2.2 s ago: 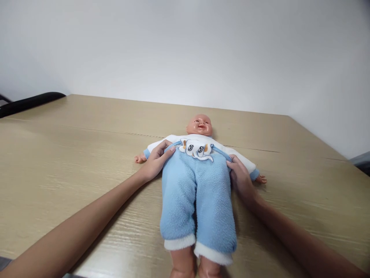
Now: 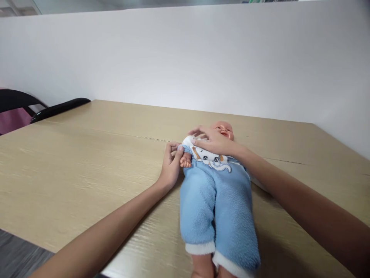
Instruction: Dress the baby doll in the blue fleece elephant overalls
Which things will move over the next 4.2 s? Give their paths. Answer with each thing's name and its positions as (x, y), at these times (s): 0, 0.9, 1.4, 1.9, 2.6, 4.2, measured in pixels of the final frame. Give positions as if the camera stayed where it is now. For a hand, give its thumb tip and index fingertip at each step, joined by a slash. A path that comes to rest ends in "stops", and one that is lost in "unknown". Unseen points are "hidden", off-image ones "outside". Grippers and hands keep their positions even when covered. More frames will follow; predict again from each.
right hand: (195, 142)/(190, 136) (203, 149)/(208, 147) (208, 147)/(211, 145) (209, 143)/(213, 144) (212, 143)/(219, 147) (248, 159)/(250, 147)

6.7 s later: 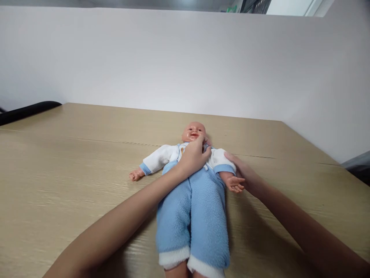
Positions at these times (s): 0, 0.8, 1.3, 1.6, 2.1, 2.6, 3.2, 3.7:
left hand: (209, 148)/(210, 146) (206, 147)/(208, 145) (204, 149)/(203, 144) (177, 160)/(176, 157) (172, 163)/(171, 169) (171, 161)/(170, 167) (227, 170)/(226, 158) (230, 171)/(229, 160)

